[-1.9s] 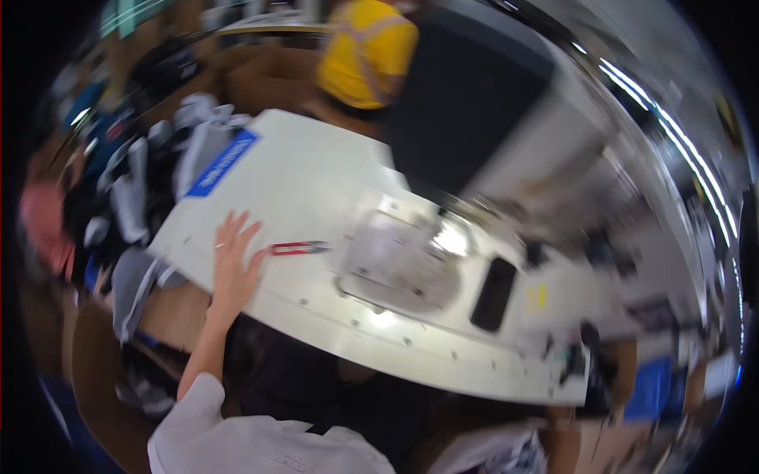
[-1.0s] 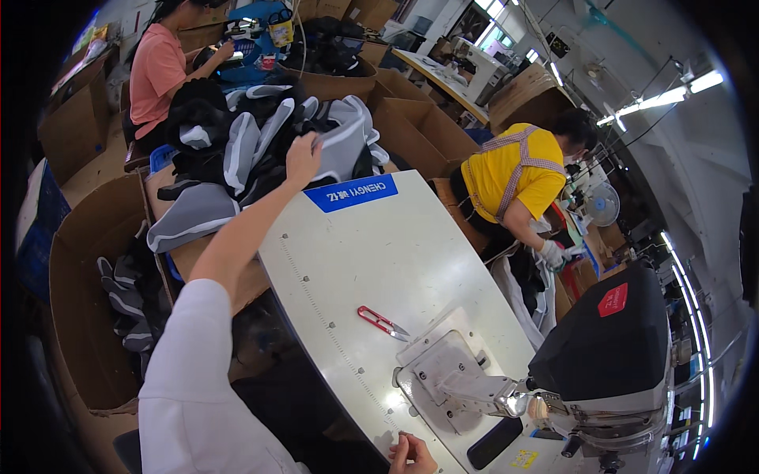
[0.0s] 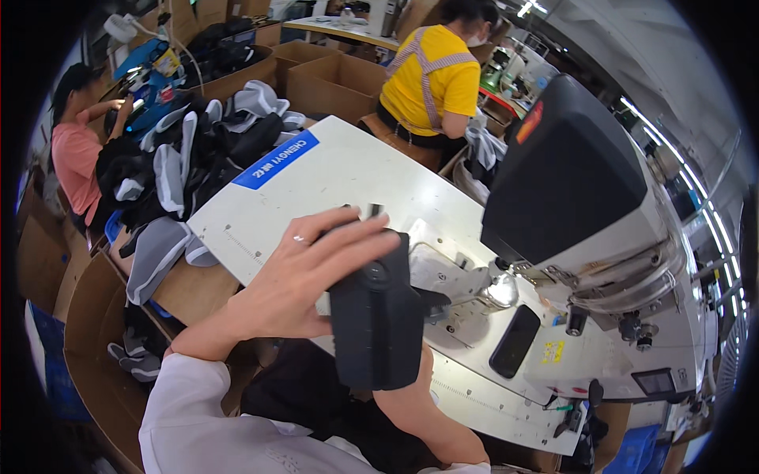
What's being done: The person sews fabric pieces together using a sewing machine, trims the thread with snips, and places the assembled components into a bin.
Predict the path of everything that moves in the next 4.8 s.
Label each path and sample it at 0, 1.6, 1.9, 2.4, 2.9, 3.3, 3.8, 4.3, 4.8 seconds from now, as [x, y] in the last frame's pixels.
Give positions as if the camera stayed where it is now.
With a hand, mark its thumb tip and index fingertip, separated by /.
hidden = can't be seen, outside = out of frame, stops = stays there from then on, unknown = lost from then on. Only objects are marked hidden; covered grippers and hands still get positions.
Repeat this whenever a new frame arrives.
black and grey fabric shoe upper: [377, 306] [454, 302] [461, 311] [468, 319] [472, 317] [467, 317] [465, 320] [480, 312] [476, 308]
left hand: [355, 306]/[380, 237] [455, 290]/[470, 280] [454, 306]/[469, 291] [454, 304]/[473, 295] [455, 300]/[472, 288] [452, 297]/[468, 287] [449, 300]/[467, 294] [442, 310]/[465, 309] [453, 300]/[471, 297]
right hand: [362, 347]/[368, 313] [513, 317]/[508, 321] [492, 319]/[508, 313] [478, 319]/[495, 302] [474, 316]/[496, 303] [474, 313]/[496, 303] [471, 319]/[496, 305] [476, 316]/[500, 302] [481, 312]/[501, 302]

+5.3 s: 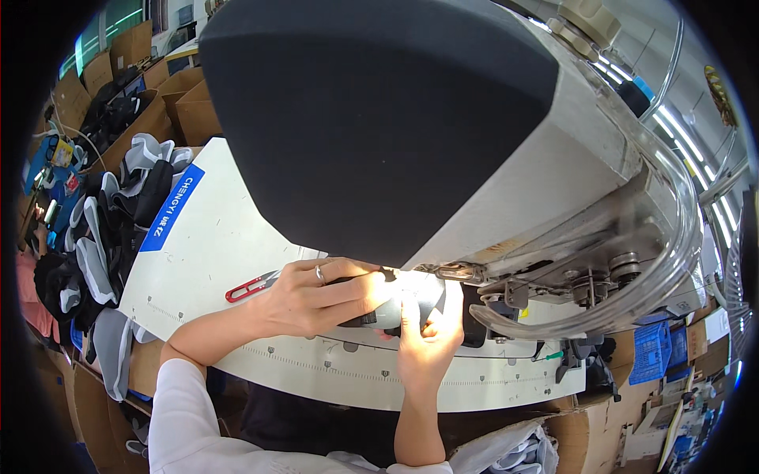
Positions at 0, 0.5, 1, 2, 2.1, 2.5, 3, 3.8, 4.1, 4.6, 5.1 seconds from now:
black and grey fabric shoe upper: [389, 303] [393, 296] [396, 295] [403, 290] [403, 288] [398, 282] [396, 277] [351, 248] [317, 274] [286, 348] [337, 357]
left hand: [359, 305]/[372, 295] [352, 291]/[363, 286] [362, 306]/[370, 297] [375, 293]/[391, 287] [374, 293]/[387, 287] [360, 292]/[378, 284] [357, 291]/[377, 286] [351, 258]/[368, 242] [305, 302]/[287, 234] [201, 344]/[225, 311] [283, 327]/[287, 312]
right hand: [409, 305]/[438, 280] [411, 299]/[418, 287] [413, 298]/[417, 288] [432, 306]/[431, 298] [425, 305]/[426, 296] [412, 298]/[423, 296] [416, 304]/[416, 295] [405, 305]/[423, 289] [324, 314]/[334, 289] [388, 340]/[371, 340] [404, 328]/[412, 311]

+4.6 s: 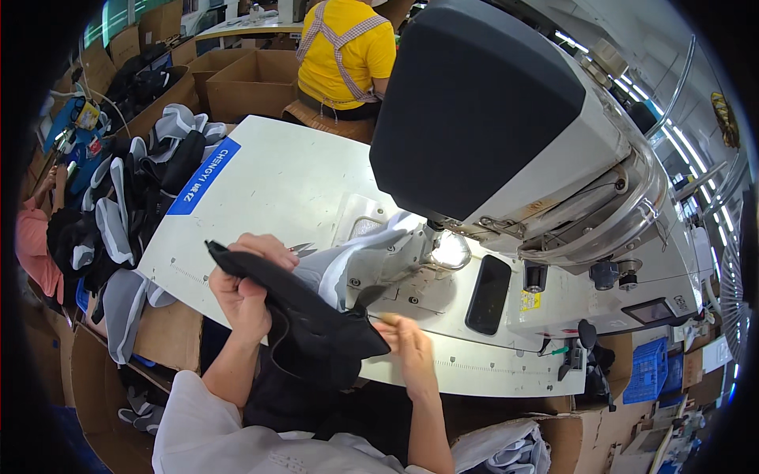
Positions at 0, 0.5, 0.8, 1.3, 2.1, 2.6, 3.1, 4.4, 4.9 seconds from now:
black and grey fabric shoe upper: [323, 310] [371, 322] [394, 313] [393, 310] [390, 305] [399, 292] [399, 289] [404, 276] [405, 280]
left hand: [251, 290]/[273, 265] [326, 287]/[328, 276] [397, 280]/[386, 270] [401, 270]/[385, 270] [400, 261]/[387, 259] [379, 370]/[421, 303] [398, 349]/[409, 338] [411, 329]/[425, 313] [406, 313]/[425, 296]
right hand: [414, 316]/[395, 316] [435, 300]/[442, 287] [445, 286]/[471, 266] [443, 280]/[453, 272] [441, 283]/[444, 271] [438, 305]/[443, 291] [452, 308]/[442, 289] [453, 313]/[435, 298] [448, 300]/[449, 293]

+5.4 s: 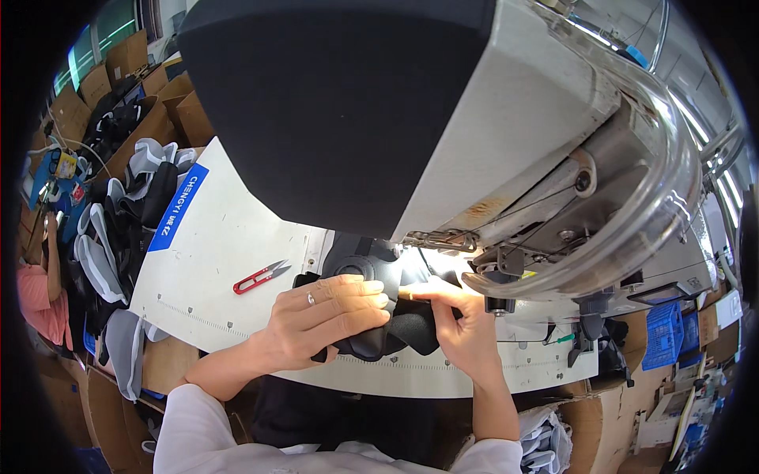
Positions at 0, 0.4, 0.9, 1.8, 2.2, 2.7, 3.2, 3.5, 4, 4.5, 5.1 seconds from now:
black and grey fabric shoe upper: [382, 296] [386, 296] [391, 292] [397, 298] [391, 309] [398, 307] [402, 304] [403, 301] [406, 300] [400, 300] [351, 315]
left hand: [338, 331]/[379, 309] [352, 343]/[378, 312] [343, 315]/[382, 292] [345, 298]/[381, 272] [352, 279]/[377, 256] [344, 292]/[376, 268] [343, 296]/[383, 271] [347, 300]/[381, 272] [351, 299]/[380, 271] [362, 285]/[367, 258] [303, 306]/[298, 288]
right hand: [431, 306]/[432, 300] [432, 302]/[444, 291] [442, 260]/[444, 263] [425, 285]/[446, 268] [419, 301]/[440, 280] [440, 286]/[433, 283] [422, 284]/[433, 265] [424, 268]/[431, 264] [438, 273]/[434, 267] [431, 287]/[444, 263] [363, 327]/[351, 301]

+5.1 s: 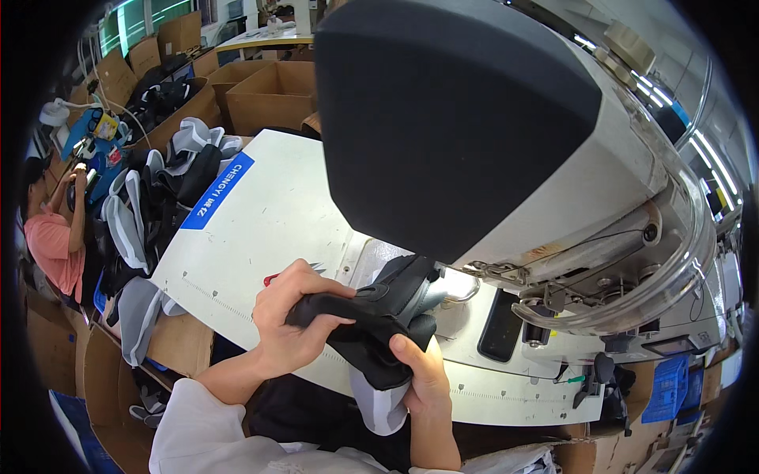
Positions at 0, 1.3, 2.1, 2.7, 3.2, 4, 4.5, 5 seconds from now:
black and grey fabric shoe upper: [382, 327] [416, 307] [416, 303] [410, 305] [411, 306] [411, 280] [324, 213] [359, 340]
left hand: [337, 311]/[337, 293] [387, 295]/[405, 292] [390, 308]/[405, 311] [387, 297]/[401, 298] [389, 299]/[392, 300] [387, 270]/[398, 265] [279, 140]/[290, 146] [401, 260]/[403, 250]
right hand: [392, 340]/[381, 314] [522, 249]/[535, 244] [516, 246]/[525, 243] [509, 250]/[513, 248] [506, 260]/[506, 259] [522, 248]/[517, 250] [334, 254]/[349, 235] [370, 333]/[387, 328]

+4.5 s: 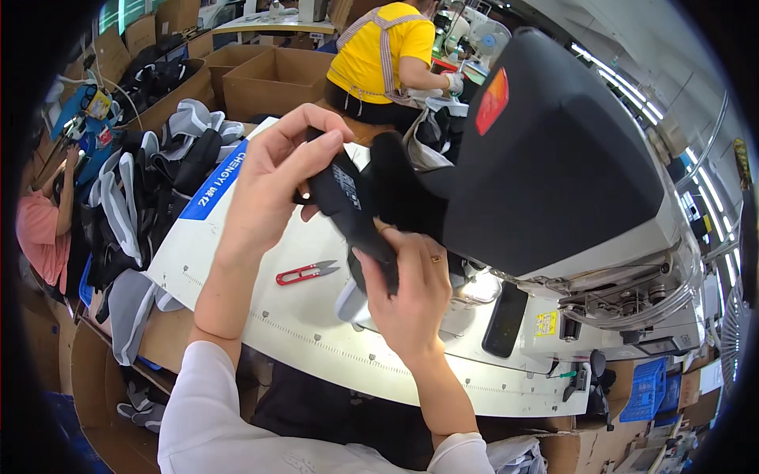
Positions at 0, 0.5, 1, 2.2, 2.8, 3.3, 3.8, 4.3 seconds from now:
black and grey fabric shoe upper: [370, 213] [389, 338] [402, 340] [398, 335] [415, 344] [382, 338] [378, 342] [380, 344]
red thread snips: [306, 273] [306, 273] [306, 273] [306, 273] [306, 273] [292, 294] [324, 349] [329, 344]
left hand: [334, 134]/[342, 142] [436, 262]/[431, 251] [436, 251]/[441, 236] [431, 240]/[440, 227] [433, 236]/[437, 223] [284, 302]/[288, 286] [317, 355]/[320, 341] [321, 350]/[322, 336]
right hand: [367, 253]/[390, 236] [400, 331]/[413, 325] [445, 303]/[439, 304] [447, 300]/[447, 298] [444, 330]/[453, 324] [354, 371]/[354, 372] [353, 372]/[354, 366] [357, 379]/[364, 371]

